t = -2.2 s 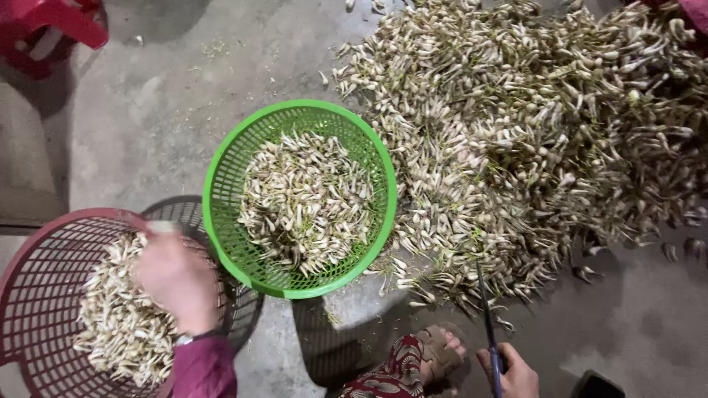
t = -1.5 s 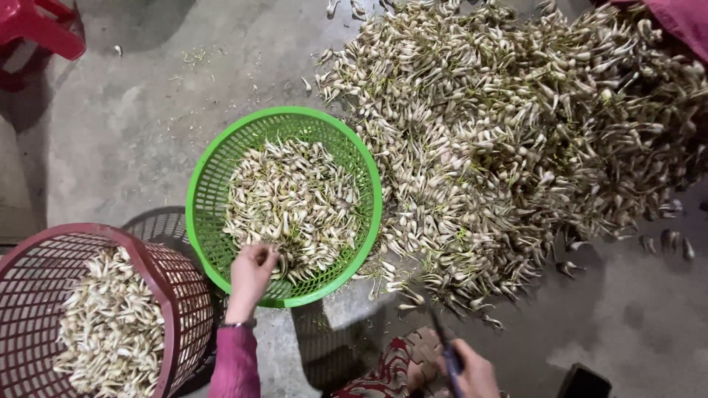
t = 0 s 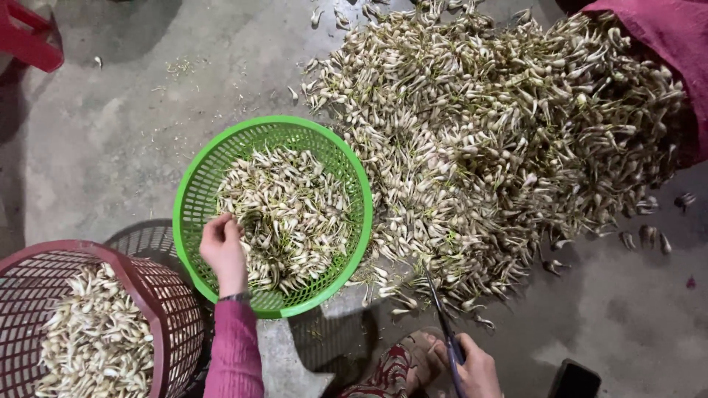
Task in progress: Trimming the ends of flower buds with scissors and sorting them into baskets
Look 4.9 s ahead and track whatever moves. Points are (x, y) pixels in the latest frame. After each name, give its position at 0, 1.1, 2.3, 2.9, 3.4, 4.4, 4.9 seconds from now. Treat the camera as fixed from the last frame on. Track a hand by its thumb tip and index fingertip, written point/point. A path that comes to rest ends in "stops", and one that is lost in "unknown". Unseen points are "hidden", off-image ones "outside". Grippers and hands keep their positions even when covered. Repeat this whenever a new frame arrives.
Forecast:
scissors with purple handles: (446, 329) (444, 335) (414, 324) (452, 330) (441, 330) (413, 327) (457, 325)
left hand: (233, 224)/(231, 215) (280, 247)/(273, 241) (337, 282)/(350, 269) (262, 216)/(255, 208) (257, 229)/(262, 218) (267, 255)/(271, 255) (284, 184)/(252, 175)
right hand: (440, 350)/(451, 352) (437, 354)/(444, 357) (409, 349)/(422, 346) (445, 350)/(459, 345) (437, 352)/(448, 351) (410, 351)/(415, 348) (451, 346)/(460, 345)

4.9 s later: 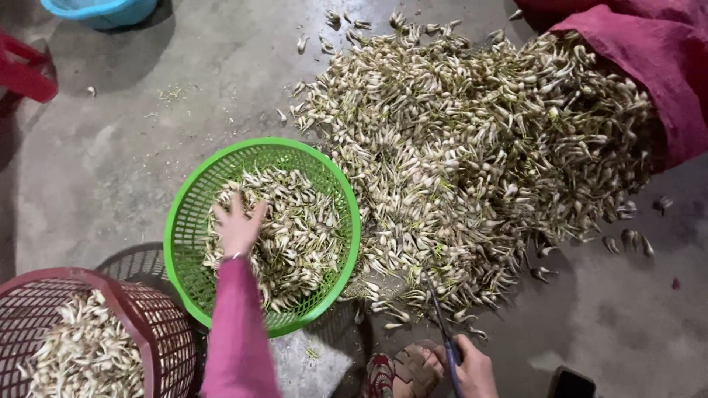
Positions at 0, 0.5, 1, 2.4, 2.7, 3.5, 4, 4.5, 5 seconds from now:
scissors with purple handles: (445, 331) (455, 338) (465, 350) (451, 356) (453, 357) (394, 349) (397, 346) (410, 337) (396, 334)
small white bud: hidden hidden hidden hidden hidden (336, 291) (357, 305) hidden hidden
left hand: (265, 199)/(234, 192) (289, 284)/(295, 255) (219, 248)/(227, 253) (266, 258)/(268, 245) (295, 272)/(296, 259) (329, 294)/(331, 285) (350, 305)/(358, 298) (270, 236)/(267, 233) (330, 282)/(339, 272)
right hand: (440, 351)/(449, 350) (450, 361)/(457, 361) (458, 374)/(464, 380) (443, 377)/(453, 382) (445, 378)/(456, 386) (390, 373)/(398, 356) (395, 378)/(402, 373) (402, 356)/(412, 362) (395, 361)/(406, 332)

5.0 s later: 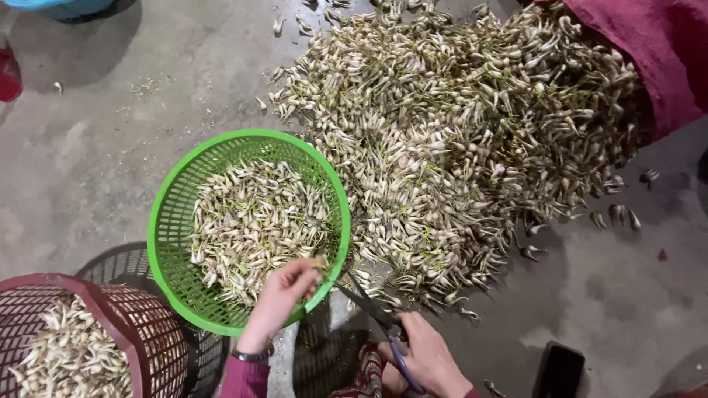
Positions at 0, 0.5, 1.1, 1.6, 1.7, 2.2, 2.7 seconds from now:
scissors with purple handles: (386, 322) (381, 323) (412, 325) (395, 335) (384, 334) (381, 332) (387, 332)
small white bud: (319, 264) (335, 287) hidden hidden hidden hidden hidden
small white bud: hidden hidden hidden (319, 258) (328, 269) (342, 285) (326, 290)
left hand: (316, 274)/(325, 263) (333, 295)/(335, 286) (302, 258)/(302, 254) (310, 256)/(312, 259) (317, 270)/(321, 270) (331, 290)/(333, 286) (314, 296)/(315, 290)
right hand: (385, 348)/(396, 319) (377, 349)/(398, 343) (407, 347)/(423, 346) (399, 349)/(390, 352) (385, 349)/(385, 351) (372, 345)/(381, 351) (380, 347)/(394, 349)

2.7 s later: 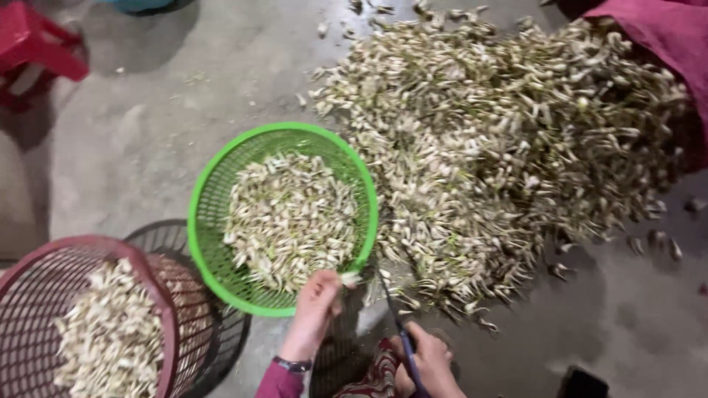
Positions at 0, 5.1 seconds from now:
scissors with purple handles: (402, 329) (428, 370)
left hand: (337, 285)/(339, 279) (287, 327)/(290, 323)
right hand: (394, 344)/(408, 347) (424, 389)/(424, 359)

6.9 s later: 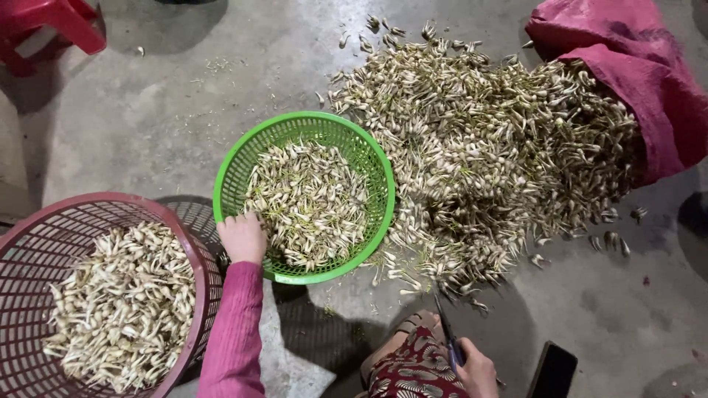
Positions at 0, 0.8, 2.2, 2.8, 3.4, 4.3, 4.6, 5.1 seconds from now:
scissors with purple handles: (448, 335) (394, 314) (394, 315) (404, 314) (426, 313) (419, 313) (432, 324) (421, 317)
left hand: (258, 229)/(251, 226) (348, 292)/(358, 284) (339, 274)/(343, 266) (281, 271)/(279, 275) (314, 228)/(316, 223) (313, 254)/(318, 247) (338, 261)/(339, 258) (340, 254)/(338, 245)
right hand: (442, 355)/(455, 353) (384, 334)/(408, 329) (389, 335)/(413, 328) (394, 333)/(414, 332) (417, 334)/(426, 321) (413, 336)/(426, 312) (428, 343)/(441, 330) (416, 338)/(428, 314)

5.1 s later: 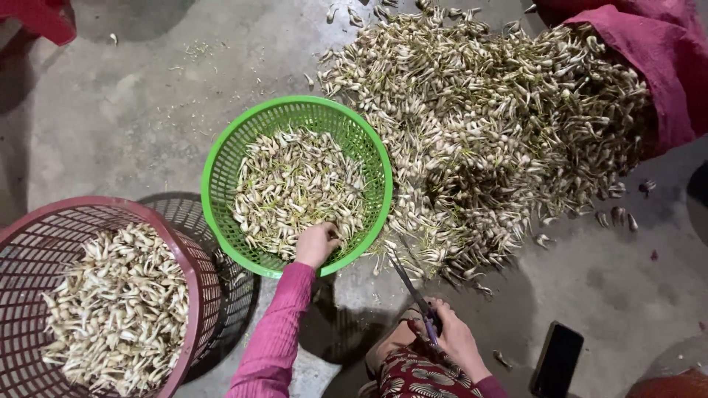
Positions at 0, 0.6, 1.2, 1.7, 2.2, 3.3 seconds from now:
scissors with purple handles: (421, 304) (416, 303) (393, 300) (418, 296) (420, 298) (422, 302)
small white bud: hidden (334, 231) (348, 272) hidden hidden hidden
left hand: (336, 243)/(334, 234) (335, 237)/(341, 228) (351, 280)/(357, 280) (278, 240)/(285, 233) (316, 237)/(316, 237) (335, 288)/(332, 281)
right hand: (417, 325)/(428, 301) (408, 323)/(421, 305) (387, 324)/(413, 314) (412, 318)/(429, 313) (411, 319)/(429, 312) (419, 329)/(436, 303)

